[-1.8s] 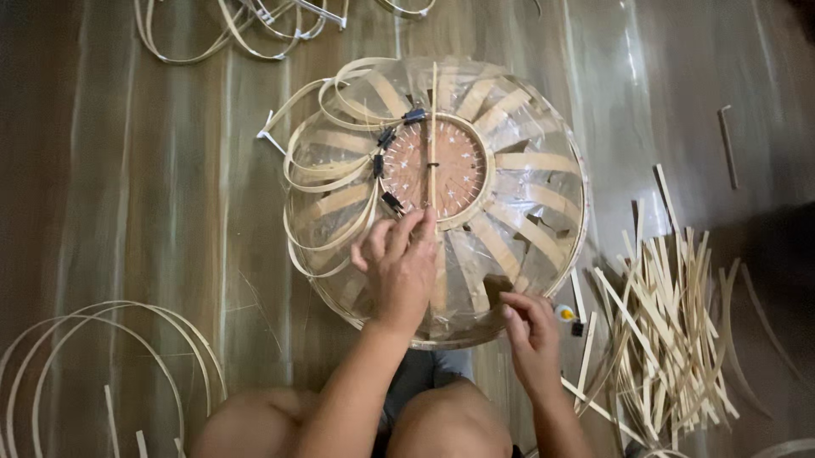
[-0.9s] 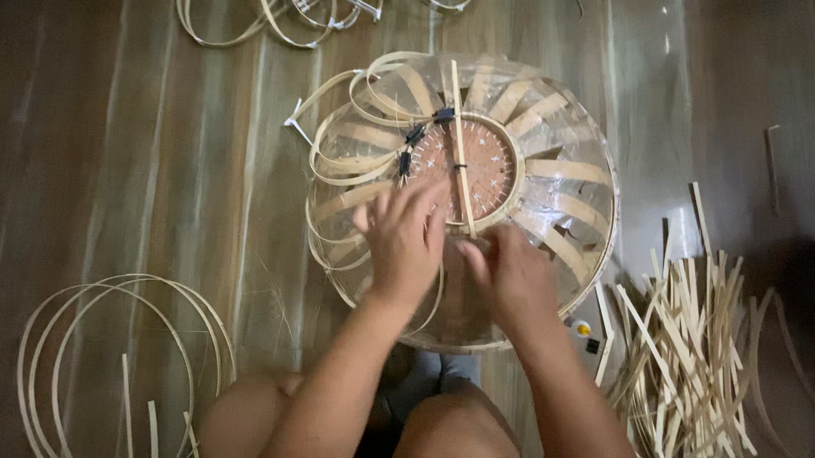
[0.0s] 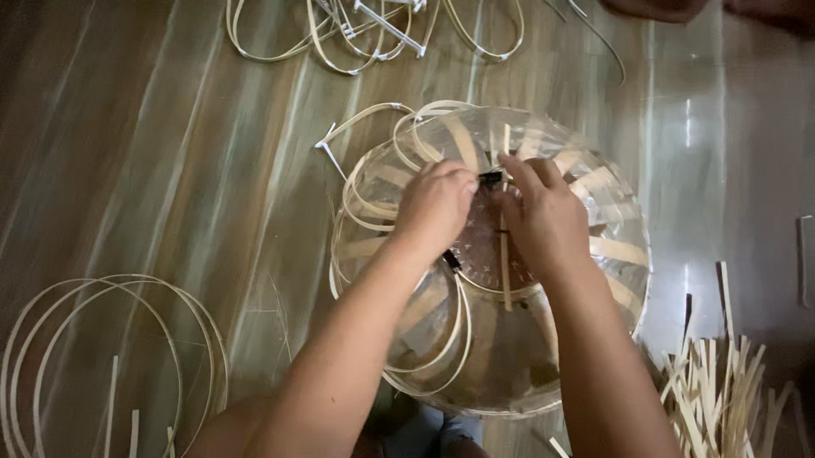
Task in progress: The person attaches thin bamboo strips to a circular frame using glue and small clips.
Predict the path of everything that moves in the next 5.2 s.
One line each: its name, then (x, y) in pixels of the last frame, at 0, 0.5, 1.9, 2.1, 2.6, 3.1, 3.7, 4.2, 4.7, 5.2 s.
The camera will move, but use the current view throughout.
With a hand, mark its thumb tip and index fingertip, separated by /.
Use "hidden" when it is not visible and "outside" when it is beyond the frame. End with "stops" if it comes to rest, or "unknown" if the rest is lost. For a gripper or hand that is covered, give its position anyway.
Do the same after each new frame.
straight bamboo pointer stick: (506, 219) (506, 219) (496, 191) (494, 192) (493, 195) (492, 204) (487, 242) stops
black binder clip: (492, 178) (530, 140) (526, 264) (527, 266) (517, 263) (554, 277) (517, 435) outside stops
left hand: (471, 185)/(473, 182) (468, 185)/(468, 181) (494, 146)/(485, 138) (493, 145)/(482, 138) (492, 146)/(479, 142) (485, 147)/(470, 128) (471, 368)/(473, 321) (455, 382)/(454, 327) (460, 391)/(457, 332) outside
right hand: (500, 193)/(504, 158) (536, 154)/(535, 141) (508, 250)/(520, 251) (508, 251)/(520, 250) (498, 249)/(518, 249) (524, 259)/(536, 255) outside outside outside outside

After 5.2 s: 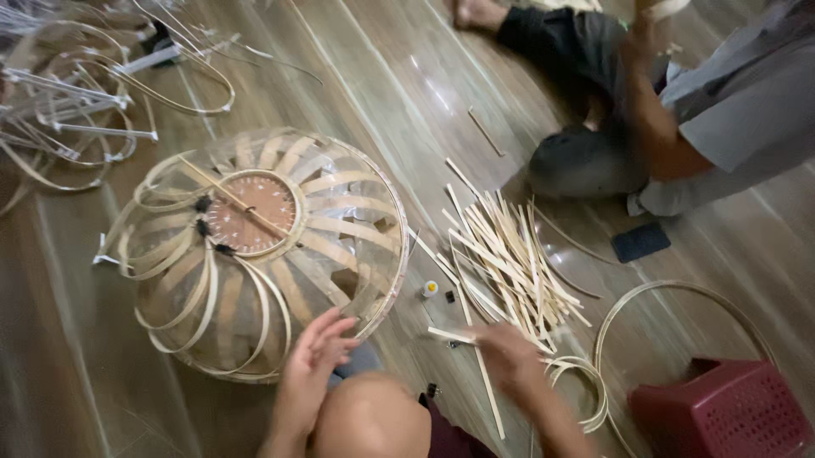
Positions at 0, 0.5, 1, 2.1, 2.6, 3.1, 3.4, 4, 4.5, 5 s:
round plastic-covered bamboo frame: (267, 252) (267, 252) (267, 252) (274, 228) (279, 225) (274, 217) stops
thin bamboo strip: hidden (375, 346) (336, 284) (371, 148) (398, 197) (350, 259) (337, 273) (340, 263) (312, 262) (314, 263)
thin bamboo strip: hidden hidden (364, 276) hidden hidden hidden (397, 295) (392, 291) (393, 266) (319, 231)
left hand: (334, 343)/(334, 317) (299, 340)/(307, 325) (292, 275)/(297, 268) (332, 285)/(329, 260) (315, 300)/(315, 283) (302, 262)/(293, 239) (286, 261)/(285, 244) (293, 254)/(286, 225) stops
right hand: (476, 347)/(468, 336) (439, 343)/(425, 328) (376, 298)/(367, 286) (373, 159)/(375, 163) (399, 208)/(399, 216) (386, 284)/(389, 272) (393, 308)/(383, 282) (381, 300)/(374, 275) (399, 276)/(388, 253) (335, 236)/(324, 226)

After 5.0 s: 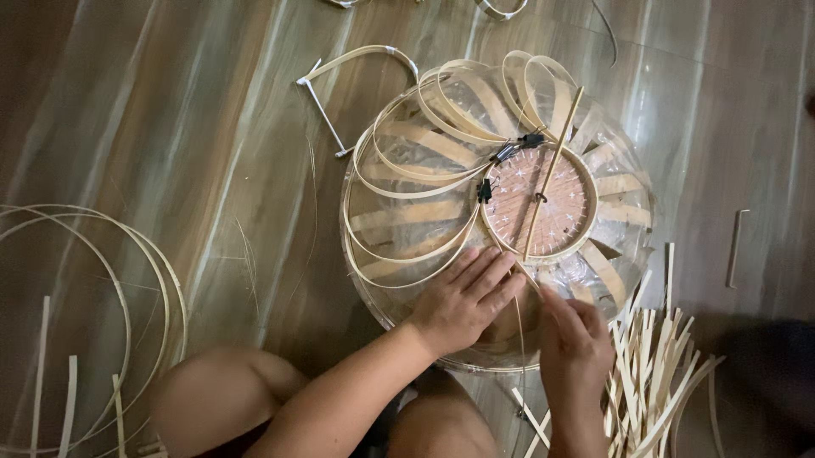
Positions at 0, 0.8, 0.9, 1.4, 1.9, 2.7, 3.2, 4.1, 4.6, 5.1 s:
glue bottle with yellow nozzle: hidden hidden hidden hidden (679, 387) (520, 292) (519, 291) (530, 297) (737, 407) (562, 372)
thin bamboo strip: (521, 337) (520, 338) (520, 338) (522, 379) (525, 345) (525, 347) (524, 345) (522, 344) (522, 362) (521, 387)
thin bamboo strip: (536, 288) (530, 283) (533, 288) (579, 358) (575, 346) hidden hidden hidden (569, 367) (610, 418)
left hand: (500, 300)/(520, 273) (500, 302)/(518, 274) (499, 303)/(518, 274) (493, 311)/(514, 287) (501, 295)/(520, 272) (507, 302)/(517, 272) (505, 303)/(513, 279) (509, 305)/(520, 271) (498, 308)/(517, 281) (486, 307)/(510, 293)
right hand: (549, 308)/(548, 291) (547, 309)/(551, 288) (560, 316)/(563, 296) (566, 403)/(586, 392) (640, 370)/(647, 366) (517, 298)/(549, 278) (517, 288)/(550, 272) (526, 298)/(559, 282) (703, 404)/(710, 391) (541, 358)/(560, 350)

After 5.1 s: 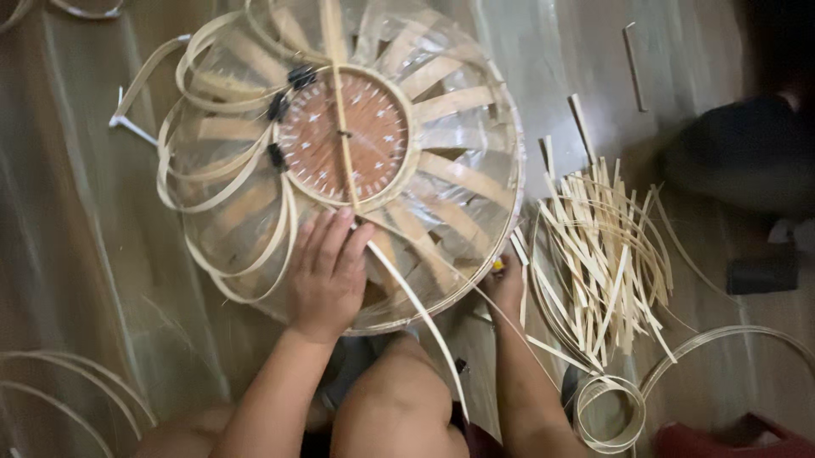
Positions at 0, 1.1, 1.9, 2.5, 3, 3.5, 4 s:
round plastic-covered bamboo frame: (346, 159) (346, 159) (346, 159) (346, 159) (346, 159) (346, 159) (390, 106)
black binder clip: hidden (520, 186) (318, 163) (342, 143) stops
thin bamboo strip: (422, 309) (409, 261) (405, 247) (397, 257) (440, 224) (436, 196) (449, 215)
thin bamboo strip: (488, 303) hidden (450, 233) (418, 211) (483, 185) stops
left hand: (358, 249)/(366, 225) (371, 236)/(372, 205) (381, 240)/(372, 196) (379, 232)/(367, 201) (427, 197)/(418, 188) (321, 291)/(308, 278) (336, 261)/(325, 249)
right hand: (480, 261)/(495, 245) (531, 198)/(547, 184) (326, 154)/(325, 149) (405, 240)/(402, 203) (532, 351)/(534, 323) (397, 326)/(383, 311) (348, 281)/(324, 272)

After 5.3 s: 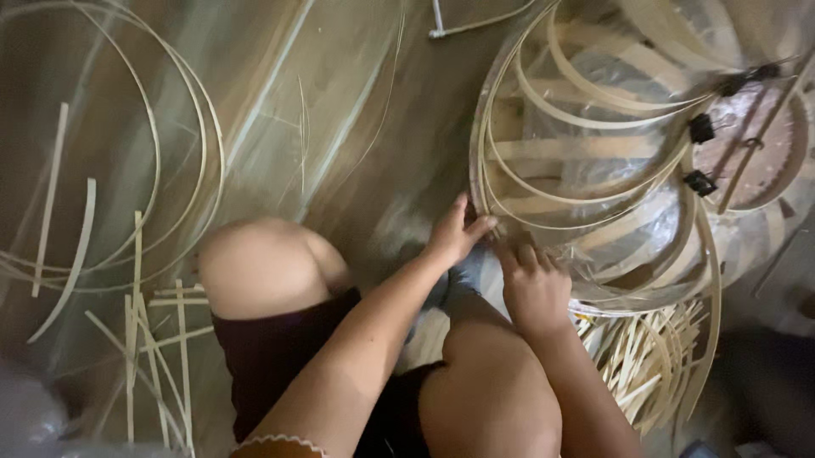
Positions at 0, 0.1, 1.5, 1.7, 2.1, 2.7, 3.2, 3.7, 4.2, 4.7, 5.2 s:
round plastic-covered bamboo frame: (662, 140) (661, 133) (636, 171) (638, 173) (622, 181) (628, 181) (630, 176) (626, 178) (635, 173) (635, 177) (619, 184)
thin bamboo strip: (656, 274) (653, 270) (631, 284) (631, 282) (606, 300) (618, 298) (644, 290) (640, 293) (641, 295) (655, 290) (655, 286)
thin bamboo strip: (714, 293) (714, 293) (714, 293) (714, 293) (714, 293) (644, 317) (648, 301) (650, 304) (637, 303) (644, 299) (654, 298)
left hand: (496, 219)/(477, 196) (495, 217)/(475, 194) (485, 254)/(470, 220) (483, 252)/(472, 227) (475, 253)/(466, 229) (475, 253)/(468, 228) (486, 252)/(484, 234) (482, 253)/(474, 230) (477, 251)/(471, 218) (485, 264)/(475, 233) (482, 255)/(472, 231)
right hand: (517, 262)/(503, 245) (520, 266)/(503, 237) (577, 391)/(585, 378) (608, 382)/(626, 370) (583, 433)/(585, 393) (521, 336)/(518, 311) (529, 292)/(529, 277) (527, 292)/(516, 268) (516, 304)/(514, 268) (522, 295)/(520, 266) (522, 287)/(521, 273)

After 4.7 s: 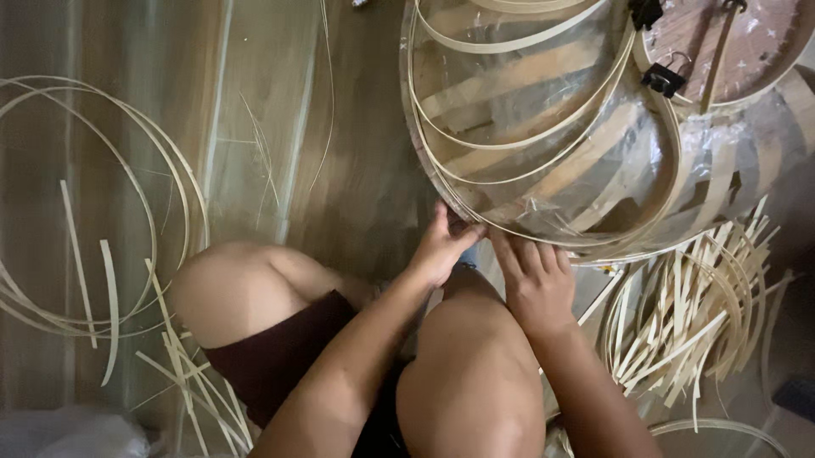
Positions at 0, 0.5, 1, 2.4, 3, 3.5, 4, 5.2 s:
round plastic-covered bamboo frame: (609, 79) (601, 93) (604, 97) (623, 64) (584, 68) (539, 80) (516, 69) (545, 91)
thin bamboo strip: (633, 219) (617, 212) (568, 241) (549, 207) (648, 254) stops
thin bamboo strip: (646, 229) (639, 224) (604, 246) (575, 216) (674, 282) stops
left hand: (480, 227)/(465, 195) (474, 218)/(462, 193) (492, 212)/(461, 182) (491, 186)/(469, 164) (397, 143)/(404, 128) (365, 187)/(380, 177) (365, 193)/(380, 186) (385, 235)/(395, 225)
right hand: (511, 254)/(499, 223) (511, 245)/(505, 229) (515, 243)/(495, 224) (581, 259)/(590, 244) (605, 261)/(591, 240) (597, 331)/(596, 324) (599, 317)/(603, 323) (604, 325)/(616, 330)

